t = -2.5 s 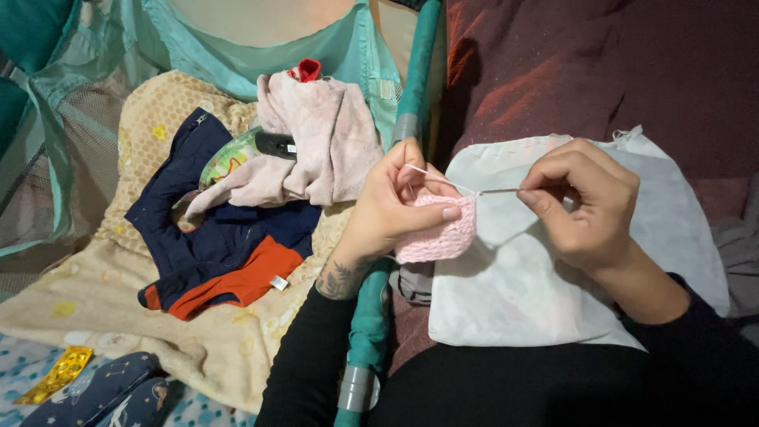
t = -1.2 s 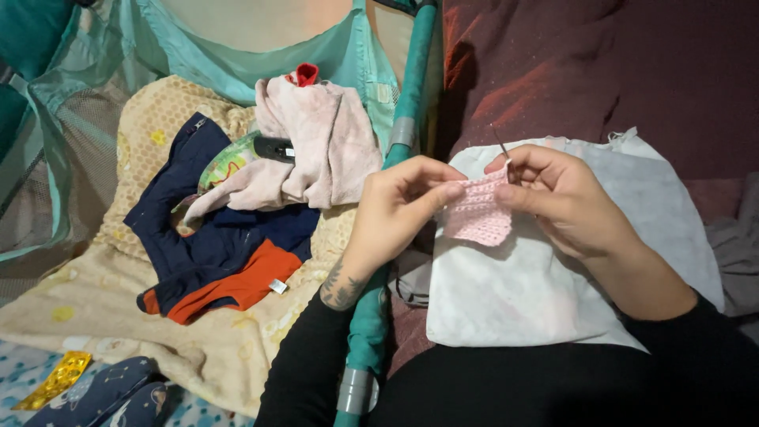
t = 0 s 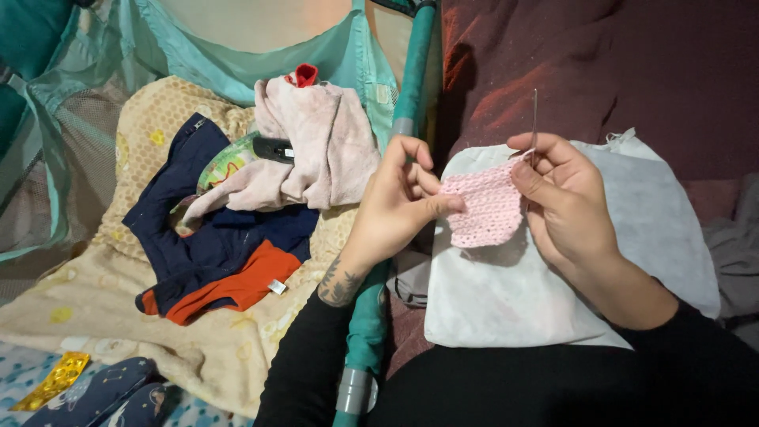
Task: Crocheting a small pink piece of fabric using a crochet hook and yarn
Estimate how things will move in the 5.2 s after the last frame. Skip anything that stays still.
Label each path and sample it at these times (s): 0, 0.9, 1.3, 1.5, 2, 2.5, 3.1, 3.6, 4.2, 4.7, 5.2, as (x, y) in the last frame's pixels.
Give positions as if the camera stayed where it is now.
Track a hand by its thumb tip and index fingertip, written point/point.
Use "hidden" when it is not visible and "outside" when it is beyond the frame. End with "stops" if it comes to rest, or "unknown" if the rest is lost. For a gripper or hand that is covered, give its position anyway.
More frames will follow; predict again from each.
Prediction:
small pink crocheted piece: (484, 206) (451, 229) (459, 227) (465, 219) (465, 222) (467, 218) (457, 223) (469, 232) (467, 236) (464, 221) (470, 217)
thin metal crochet hook: (533, 145) (482, 196) (486, 192) (496, 187) (491, 188) (498, 188) (480, 194) (470, 196) (467, 201) (477, 196) (488, 193)
left hand: (462, 203)/(427, 169) (465, 202)/(491, 161) (468, 202)/(480, 212) (452, 183)/(447, 207) (449, 181)/(464, 175) (452, 189)/(484, 200) (431, 175)/(426, 189) (468, 221)/(428, 188) (466, 221)/(427, 186) (426, 163)/(415, 180) (461, 198)/(474, 193)
right hand: (513, 167)/(515, 143) (466, 257)/(478, 148) (472, 258)/(492, 145) (479, 252)/(499, 144) (480, 250)/(491, 154) (481, 243)/(497, 159) (470, 243)/(479, 181) (476, 201)/(470, 191) (468, 216)/(467, 197) (473, 212)/(476, 184) (480, 207)/(487, 174)

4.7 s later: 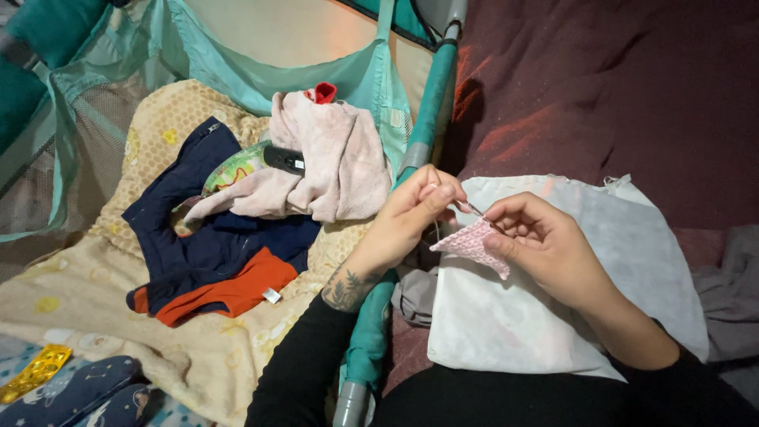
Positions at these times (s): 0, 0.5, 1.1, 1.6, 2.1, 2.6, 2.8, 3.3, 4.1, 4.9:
small pink crocheted piece: (476, 244) (483, 241) (477, 238) (459, 233) (449, 230) (439, 226) (436, 224) (436, 223) (452, 226) (441, 219)
thin metal crochet hook: (490, 222) (501, 220) (499, 215) (498, 216) (491, 217) (490, 217) (495, 217) (493, 212) (497, 220) (509, 217)
left hand: (446, 186)/(433, 201) (478, 222)/(490, 219) (474, 245)/(436, 216) (475, 216)/(428, 200) (477, 215)/(422, 194) (464, 201)/(417, 186) (462, 199)/(414, 185) (461, 198)/(412, 186) (478, 223)/(428, 214) (461, 213)/(414, 210)
right hand: (485, 236)/(489, 211) (492, 232)/(500, 202) (493, 226)/(502, 209) (496, 215)/(498, 193) (492, 218)/(491, 193) (492, 220)/(488, 195) (491, 214)/(483, 192) (522, 207)/(480, 198) (485, 224)/(494, 219) (511, 215)/(510, 214)

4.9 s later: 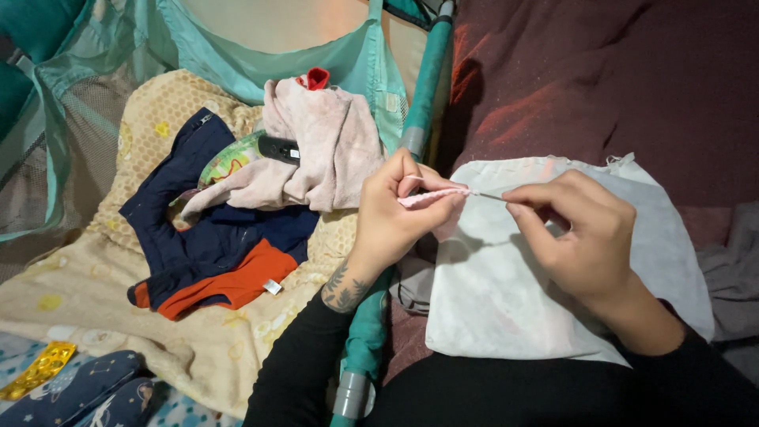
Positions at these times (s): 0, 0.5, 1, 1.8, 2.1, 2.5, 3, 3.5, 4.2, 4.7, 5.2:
small pink crocheted piece: (436, 205) (454, 224) (453, 225) (454, 234) (453, 235) (448, 226) (446, 218) (446, 214) (452, 218) (449, 216) (445, 220)
thin metal crochet hook: (508, 200) (491, 218) (489, 217) (519, 206) (526, 213) (512, 211) (512, 212) (501, 210) (496, 208) (503, 202) (496, 215)
left hand: (457, 199)/(407, 196) (478, 222)/(438, 216) (481, 222)/(437, 209) (475, 226)/(423, 196) (475, 229)/(423, 198) (470, 218)/(422, 197) (470, 212)/(422, 197) (464, 206)/(419, 198) (476, 211)/(426, 210) (471, 208)/(415, 193) (468, 214)/(427, 210)
right hand: (509, 198)/(508, 198) (486, 221)/(495, 218) (483, 219)/(493, 217) (518, 194)/(527, 208) (522, 213)/(531, 214) (516, 207)/(525, 218) (522, 209)/(525, 221) (503, 210)/(510, 220) (486, 212)/(492, 209) (517, 198)/(506, 204) (496, 216)/(502, 218)

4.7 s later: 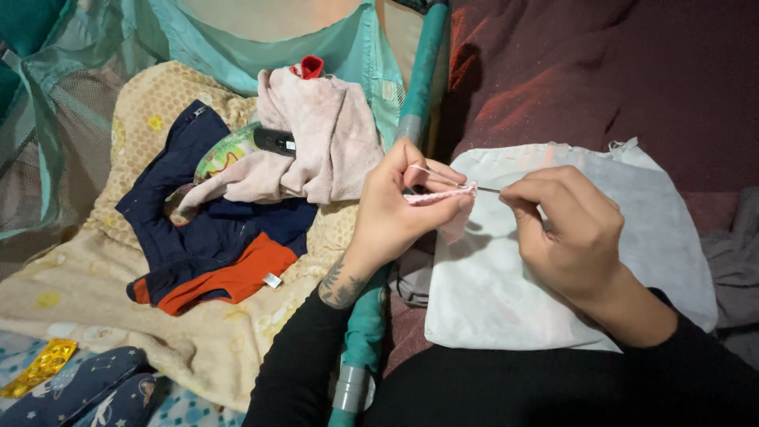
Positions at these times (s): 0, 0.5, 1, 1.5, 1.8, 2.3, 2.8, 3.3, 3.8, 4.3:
small pink crocheted piece: (447, 208) (444, 212) (452, 221) (450, 228) (448, 220) (446, 211) (447, 209) (444, 208) (446, 212) (450, 213)
thin metal crochet hook: (503, 192) (496, 206) (501, 198) (527, 199) (515, 208) (514, 202) (498, 203) (497, 194) (499, 209) (501, 197)
left hand: (471, 199)/(412, 184) (467, 205)/(425, 202) (478, 217)/(424, 195) (474, 225)/(421, 193) (473, 216)/(420, 191) (469, 203)/(418, 194) (469, 208)/(422, 199) (470, 201)/(416, 191) (463, 207)/(425, 199) (479, 209)/(434, 204)
right hand: (518, 188)/(506, 195) (496, 207)/(502, 209) (501, 199)/(511, 198) (531, 191)/(539, 204) (512, 209)/(519, 212) (528, 200)/(523, 210) (497, 203)/(501, 211) (507, 187)/(504, 198) (501, 211)/(507, 215) (498, 196)/(503, 189)

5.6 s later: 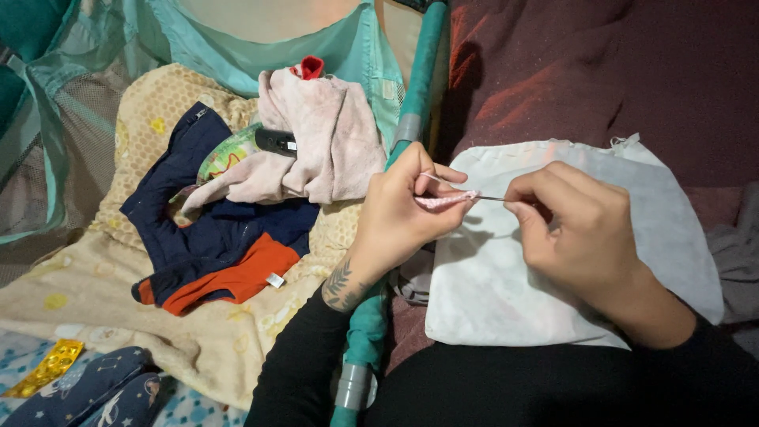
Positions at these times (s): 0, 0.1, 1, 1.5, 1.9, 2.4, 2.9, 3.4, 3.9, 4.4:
small pink crocheted piece: (446, 205) (446, 207) (442, 203) (451, 210) (450, 221) (445, 211) (446, 205) (448, 205) (441, 200) (453, 210)
thin metal crochet hook: (506, 200) (500, 202) (503, 206) (500, 198) (523, 194) (508, 202) (507, 200) (490, 196) (507, 193) (488, 199)
left hand: (472, 203)/(420, 191) (468, 206)/(422, 193) (461, 202)/(417, 191) (482, 213)/(433, 195) (476, 222)/(420, 191) (468, 207)/(420, 191) (469, 202)/(424, 197) (468, 202)/(432, 199) (464, 193)/(413, 191) (466, 208)/(443, 197)
right hand: (517, 202)/(514, 207) (505, 199)/(504, 212) (506, 207)/(512, 212) (496, 201)/(503, 198) (533, 186)/(536, 198) (516, 201)/(519, 210) (521, 197)/(514, 207) (478, 193)/(484, 187) (523, 189)/(516, 202) (486, 204)/(490, 202)

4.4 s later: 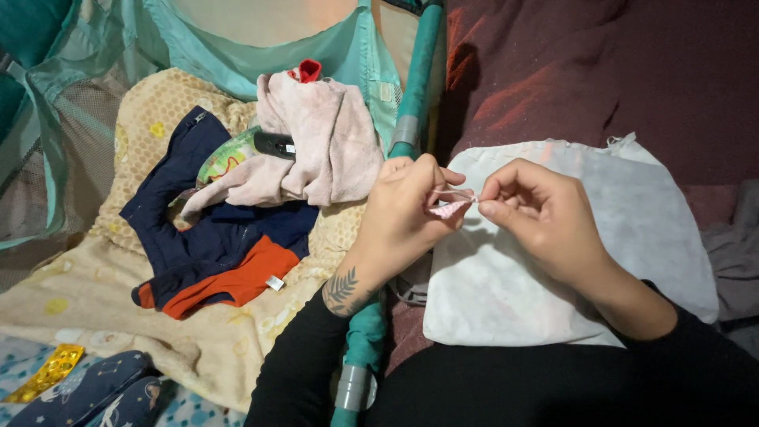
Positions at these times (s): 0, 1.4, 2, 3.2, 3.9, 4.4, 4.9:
small pink crocheted piece: (448, 211) (446, 227) (446, 225) (446, 231) (451, 231) (452, 226) (447, 222)
thin metal crochet hook: (483, 200) (514, 198) (508, 203) (518, 201) (498, 198) (493, 198) (487, 197)
left hand: (462, 209)/(438, 199) (467, 230)/(415, 194) (470, 227)/(417, 195) (469, 240)/(417, 196) (470, 225)/(424, 196) (459, 202)/(410, 190) (454, 201)/(411, 190)
right hand: (481, 205)/(485, 203) (523, 188)/(521, 203) (509, 194)/(515, 207) (525, 189)/(528, 206) (500, 203)/(488, 194) (532, 200)/(489, 196) (499, 221)/(478, 193)

